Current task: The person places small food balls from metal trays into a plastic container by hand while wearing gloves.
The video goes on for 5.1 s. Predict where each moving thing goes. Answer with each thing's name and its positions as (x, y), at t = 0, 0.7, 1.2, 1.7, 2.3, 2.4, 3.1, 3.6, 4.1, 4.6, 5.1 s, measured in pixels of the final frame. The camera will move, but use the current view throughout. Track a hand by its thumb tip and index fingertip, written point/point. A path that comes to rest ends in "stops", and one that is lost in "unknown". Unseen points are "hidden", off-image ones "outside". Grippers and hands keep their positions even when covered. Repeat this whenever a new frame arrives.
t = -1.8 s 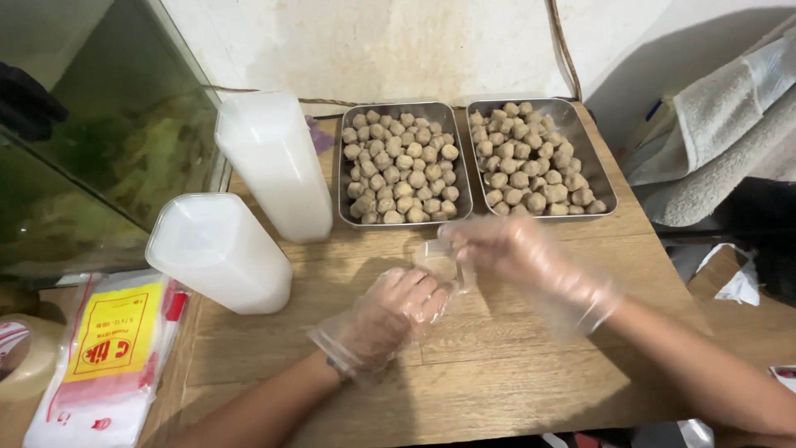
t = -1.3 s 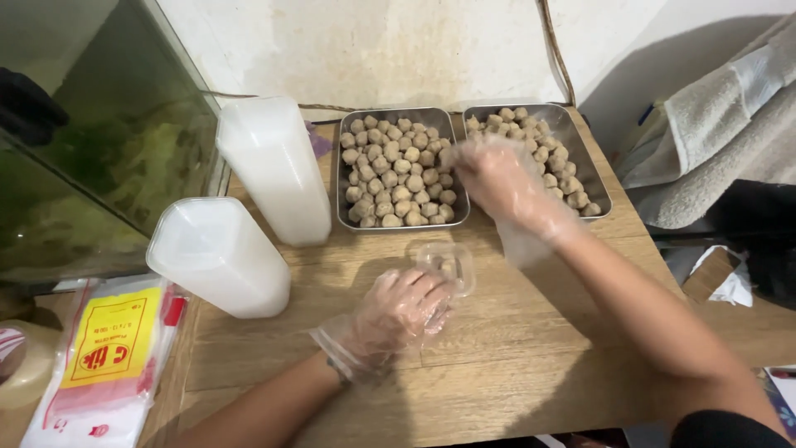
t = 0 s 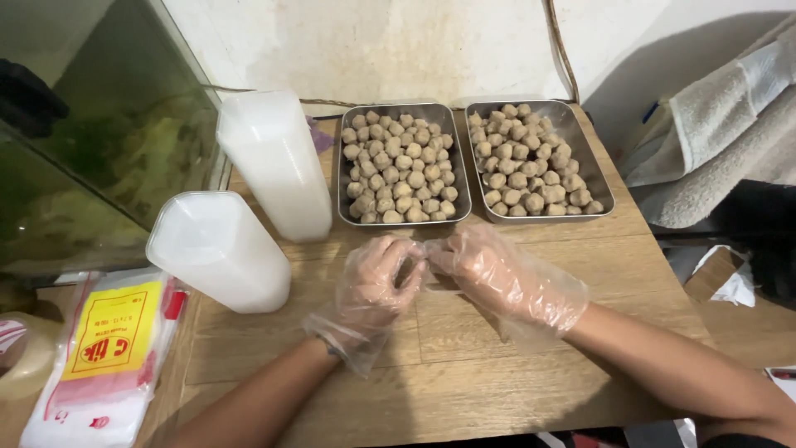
small brown food ball: hidden hidden (454, 204) (456, 267) (460, 277) stops
left hand: (423, 264)/(419, 258) (424, 263)/(419, 259) (424, 265)/(420, 260) (424, 262)/(419, 261) (419, 259)/(411, 262) (419, 259)/(411, 262) (424, 264)/(418, 263) (397, 242)/(388, 226) (256, 176)/(265, 80) (189, 284)/(233, 194) (185, 268)/(224, 184)
right hand: (433, 270)/(434, 259) (438, 153)/(435, 161) (463, 209)/(452, 191) (472, 287)/(474, 278) (416, 158)/(417, 152) (418, 163)/(416, 161) (429, 291)/(425, 282) (537, 166)/(524, 157) (543, 152)/(550, 147) stops

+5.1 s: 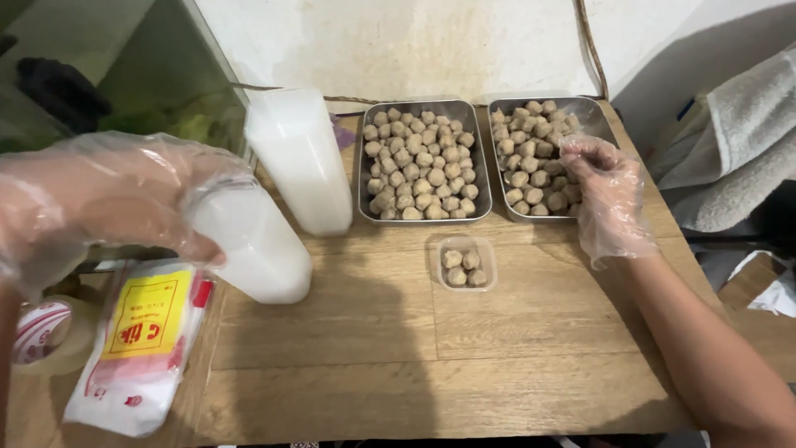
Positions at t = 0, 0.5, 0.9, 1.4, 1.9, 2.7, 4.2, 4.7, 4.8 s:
small clear plastic container: (464, 263) (464, 263) (464, 263) (461, 267) (533, 296) hidden (464, 275) (466, 262) (462, 260)
clear square plastic lid: (224, 218) (439, 237) (461, 239) (466, 259) (536, 292) hidden hidden hidden hidden
small brown food ball: hidden hidden hidden hidden hidden hidden (464, 212) (483, 236) (480, 238)
left hand: (210, 260)/(247, 180) (441, 293)/(451, 197) (469, 290)/(446, 198) (439, 254)/(425, 227) (501, 296)/(497, 274) (284, 153)/(302, 128) (464, 299)/(464, 296) (460, 298)/(456, 291) (460, 295)/(458, 289)
right hand: (560, 152)/(568, 147) (503, 252)/(477, 178) (472, 285)/(450, 209) (459, 263)/(441, 212) (451, 191)/(446, 169) (441, 210)/(424, 193) (457, 244)/(462, 225) (483, 241)/(476, 215) (486, 256)/(480, 232)

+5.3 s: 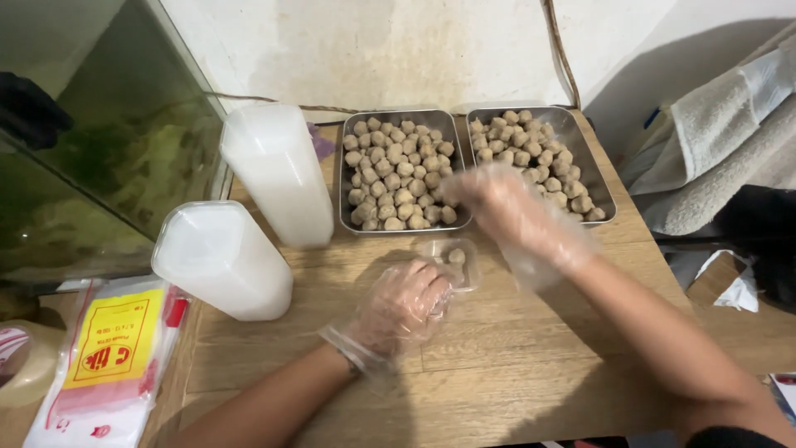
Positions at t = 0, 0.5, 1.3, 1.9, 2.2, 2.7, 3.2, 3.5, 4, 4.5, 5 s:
small brown food ball: hidden (441, 175) (465, 275) stops
small brown food ball: hidden hidden hidden hidden (465, 185) (454, 235) (444, 277) stops
small brown food ball: hidden hidden hidden hidden hidden hidden hidden (443, 192) (442, 215) (441, 238) (439, 263)
left hand: (449, 299)/(445, 292) (457, 305)/(442, 284) (459, 298)/(449, 285) (452, 295)/(448, 273) (426, 271)/(425, 262) (432, 272)/(429, 262) (423, 266)/(429, 263) (441, 289)/(433, 288) (444, 285)/(433, 280) (441, 276)/(433, 262) (214, 297)/(224, 175)
right hand: (449, 203)/(447, 188) (431, 189)/(434, 182) (466, 239)/(460, 234) (436, 215)/(439, 211) (459, 188)/(451, 179) (462, 284)/(450, 269) (447, 225)/(447, 214) (436, 202)/(434, 195) (437, 287)/(430, 273) (510, 203)/(505, 189) (541, 160)/(549, 155)

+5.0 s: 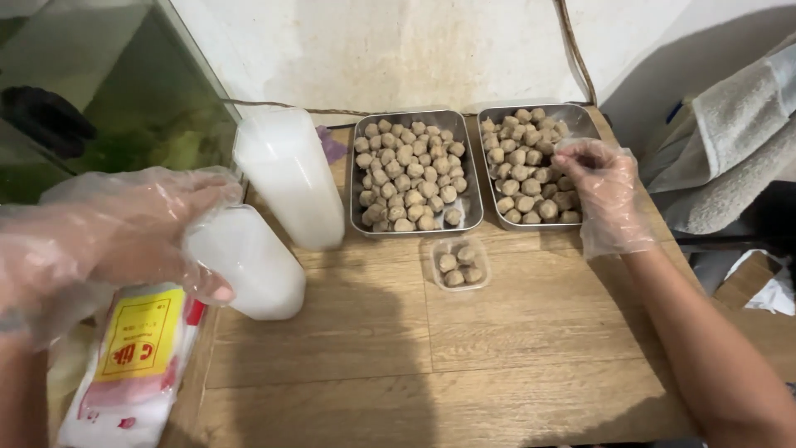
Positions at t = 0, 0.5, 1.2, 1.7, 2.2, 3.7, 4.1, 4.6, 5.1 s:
small clear plastic container: (459, 264) (459, 264) (459, 264) (459, 266) (486, 280) (255, 130) (444, 226) (459, 273) (460, 270)
clear square plastic lid: (224, 239) (192, 220) (468, 243) (462, 259) (488, 276) hidden hidden hidden hidden
left hand: (225, 295)/(235, 178) (209, 289)/(221, 168) (477, 291)/(460, 199) (443, 264)/(434, 244) (483, 290)/(474, 262) (240, 145)/(235, 164) (407, 250)/(407, 261) (455, 301)/(448, 305) (461, 299)/(453, 302)
right hand: (551, 157)/(558, 152) (556, 154)/(562, 147) (483, 284)/(460, 213) (473, 293)/(450, 231) (466, 227)/(460, 201) (473, 214)/(459, 202) (418, 226)/(415, 212) (456, 177)/(442, 163) (477, 271)/(471, 251)

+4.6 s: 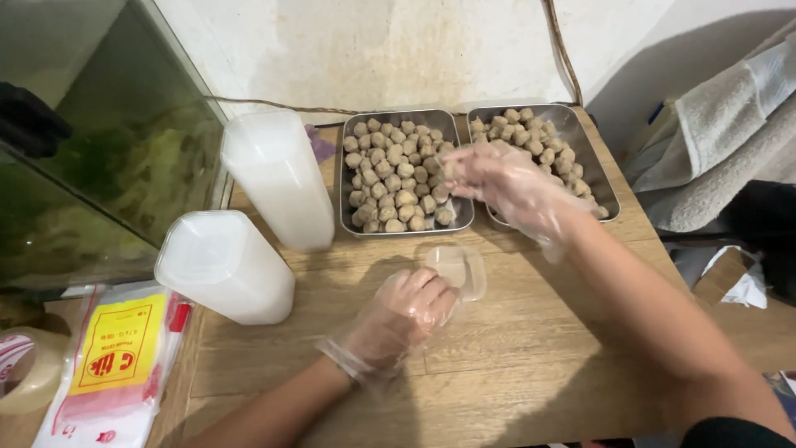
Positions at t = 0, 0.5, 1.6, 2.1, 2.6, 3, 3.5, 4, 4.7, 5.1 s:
small brown food ball: (448, 171) hidden (465, 262) stops
small brown food ball: hidden hidden (448, 148) (459, 213) (470, 279) stops
small brown food ball: hidden hidden hidden hidden hidden (441, 175) (443, 219) (446, 263) stops
small brown food ball: hidden hidden hidden hidden hidden hidden hidden hidden (455, 239) (452, 258)
left hand: (451, 301)/(443, 305) (457, 299)/(449, 302) (450, 296)/(444, 274) (455, 298)/(450, 286) (455, 299)/(447, 275) (443, 282)/(436, 272) (446, 281)/(436, 279) (438, 274)/(432, 275) (440, 281)/(438, 274) (441, 281)/(436, 275)
right hand: (452, 177)/(436, 162) (472, 270)/(465, 251) (440, 177)/(436, 157) (470, 282)/(467, 276) (429, 192)/(428, 180) (431, 179)/(426, 173) (452, 282)/(437, 269) (422, 184)/(418, 179) (444, 244)/(438, 229) (446, 284)/(443, 275)

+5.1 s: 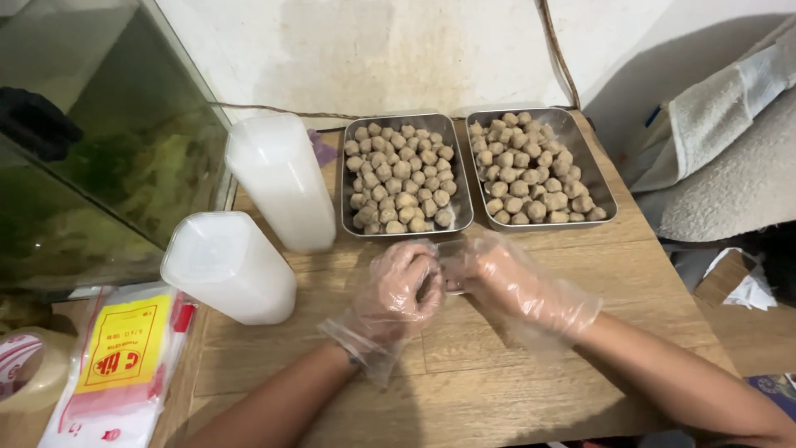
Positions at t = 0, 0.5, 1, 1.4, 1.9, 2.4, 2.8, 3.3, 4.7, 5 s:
small clear plastic container: (453, 268) (455, 266) (455, 266) (455, 266) (455, 266) (453, 268) (457, 267) (597, 344) hidden hidden
small clear plastic container: hidden hidden hidden hidden hidden hidden hidden hidden (262, 131) (344, 155)
clear square plastic lid: hidden hidden (212, 244) (192, 231) (445, 261) (458, 263) (458, 263) hidden hidden hidden
small brown food ball: (448, 255) (446, 277) (446, 277) (446, 277) (446, 277) (446, 277) hidden hidden hidden hidden
left hand: (438, 280)/(433, 274) (295, 298)/(280, 217) (211, 311)/(242, 194) (204, 288)/(221, 176) (465, 312)/(466, 225) (426, 262)/(422, 245) (452, 266)/(441, 250) (509, 321)/(504, 319) (233, 164)/(238, 161) (347, 195)/(333, 213)
right hand: (445, 282)/(441, 274) (555, 157)/(553, 155) (547, 163)/(547, 157) (550, 160)/(553, 153) (465, 312)/(435, 214) (473, 301)/(454, 244) (464, 282)/(447, 236) (374, 141)/(385, 151) (422, 236)/(426, 227) (446, 197)/(433, 197)

